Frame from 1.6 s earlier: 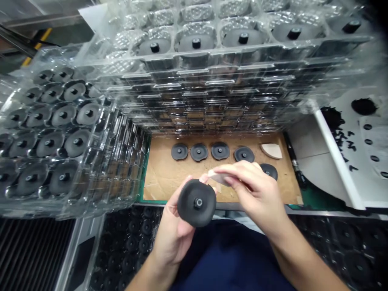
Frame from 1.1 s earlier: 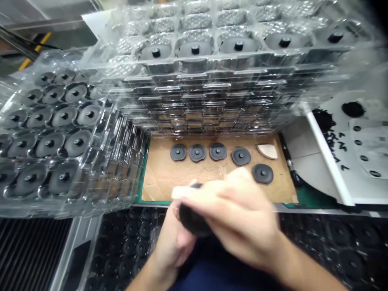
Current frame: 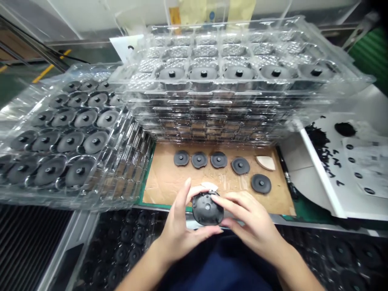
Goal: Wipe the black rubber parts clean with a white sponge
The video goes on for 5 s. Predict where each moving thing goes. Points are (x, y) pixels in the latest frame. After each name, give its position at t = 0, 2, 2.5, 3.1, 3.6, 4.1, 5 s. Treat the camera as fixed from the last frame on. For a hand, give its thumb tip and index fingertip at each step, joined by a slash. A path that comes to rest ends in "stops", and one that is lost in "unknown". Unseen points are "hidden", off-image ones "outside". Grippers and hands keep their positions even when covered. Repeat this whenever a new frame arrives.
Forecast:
black oval rubber part: hidden outside (337, 149) (233, 221) (176, 181) (178, 186) (208, 196)
white wedge-shaped sponge: (210, 187) (210, 187) (210, 187) (210, 187) (199, 191) (176, 198) (195, 204)
right hand: (224, 215)/(213, 198) outside (360, 166)/(323, 124) (234, 198)/(217, 196) (202, 193)/(198, 189) (175, 193)/(164, 187) (213, 197)/(194, 201)

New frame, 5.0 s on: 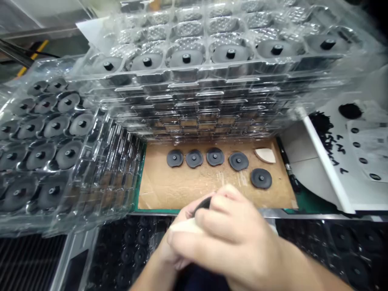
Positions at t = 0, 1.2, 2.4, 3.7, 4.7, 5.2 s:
black oval rubber part: (204, 208) (191, 203) (201, 198) (189, 191) (198, 208) (207, 215)
white wedge-shaped sponge: (185, 230) (192, 218) (211, 226) (230, 219) (236, 212) (202, 206)
left hand: (207, 217)/(216, 198) (192, 206)/(190, 183) (202, 201)/(194, 175) (180, 198)/(181, 168) (191, 220)/(199, 186) unknown
right hand: (205, 222)/(185, 223) (191, 207)/(179, 207) (219, 213)/(206, 211) (225, 211)/(220, 211) (232, 208)/(225, 207) (207, 208)/(192, 210)

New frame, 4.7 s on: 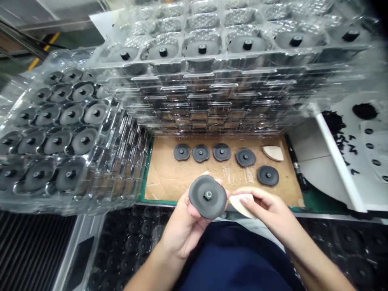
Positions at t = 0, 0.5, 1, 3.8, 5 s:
black oval rubber part: (207, 196) (216, 203) (226, 211) hidden (205, 189)
white wedge-shaped sponge: (242, 205) (216, 193) (198, 187) (190, 178) (195, 193)
right hand: (238, 200)/(231, 199) (219, 194)/(203, 196) (220, 179)/(204, 184) (213, 187)/(196, 185) (218, 212)/(201, 197)

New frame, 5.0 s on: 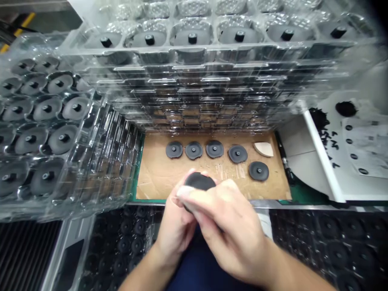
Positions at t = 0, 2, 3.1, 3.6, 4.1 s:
black oval rubber part: (198, 188) (202, 226) (189, 201) (210, 202) (215, 243)
white wedge-shaped sponge: (186, 193) hidden (213, 181) (216, 178) (216, 178)
left hand: (197, 208)/(192, 173) (195, 225)/(201, 190) (171, 203)/(190, 178) (221, 219)/(189, 184) (226, 280)/(195, 181)
right hand: (210, 211)/(192, 197) (206, 199)/(186, 203) (218, 179)/(214, 173) (234, 195)/(229, 185) (225, 254)/(215, 235)

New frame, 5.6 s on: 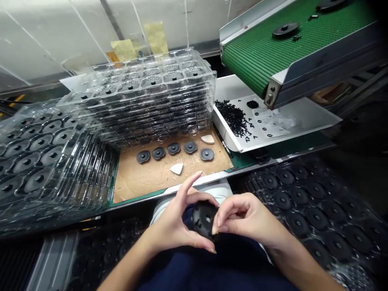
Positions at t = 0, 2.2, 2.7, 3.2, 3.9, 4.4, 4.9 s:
black oval rubber part: (285, 31) (285, 31) (248, 43) (173, 177) (150, 167) (150, 166) (154, 169)
white wedge-shaped sponge: (176, 169) (176, 169) (176, 169) (176, 169) (173, 168) (153, 157) (157, 148)
right hand: (215, 233)/(217, 226) (282, 8)/(272, 20) (227, 55)/(224, 18) (166, 177)/(161, 152) (173, 169)/(171, 166) (154, 162)/(144, 158) (157, 155)/(147, 153)

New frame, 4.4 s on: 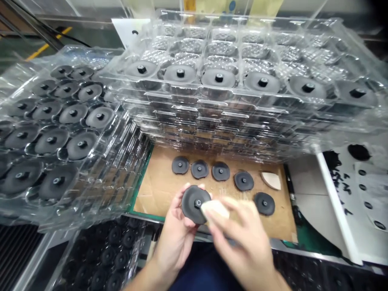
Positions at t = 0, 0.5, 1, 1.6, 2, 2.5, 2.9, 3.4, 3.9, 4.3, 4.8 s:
black oval rubber part: (196, 204) (203, 213) (194, 228) (200, 239) (216, 236) (214, 230) (209, 221) (200, 202) (207, 217) (212, 233) (233, 260)
white wedge-shaped sponge: (215, 211) (222, 195) (218, 228) (222, 241) (230, 248) (228, 258) (223, 226) (237, 229) (217, 231) (208, 234) (229, 228)
left hand: (195, 217)/(188, 187) (192, 223)/(193, 189) (183, 239)/(192, 198) (190, 259)/(194, 206) (217, 267)/(201, 208) (221, 256)/(198, 206) (219, 234)/(200, 197) (197, 207)/(192, 183) (215, 225)/(211, 205) (223, 240)/(220, 211) (237, 271)/(236, 233)
right hand: (216, 225)/(204, 211) (222, 212)/(210, 204) (223, 232)/(207, 226) (229, 249)/(213, 240) (235, 257)/(222, 245) (237, 252)/(224, 240) (228, 235)/(213, 218) (246, 215)/(230, 217) (217, 228)/(203, 225) (228, 241)/(210, 227) (241, 235)/(213, 234)

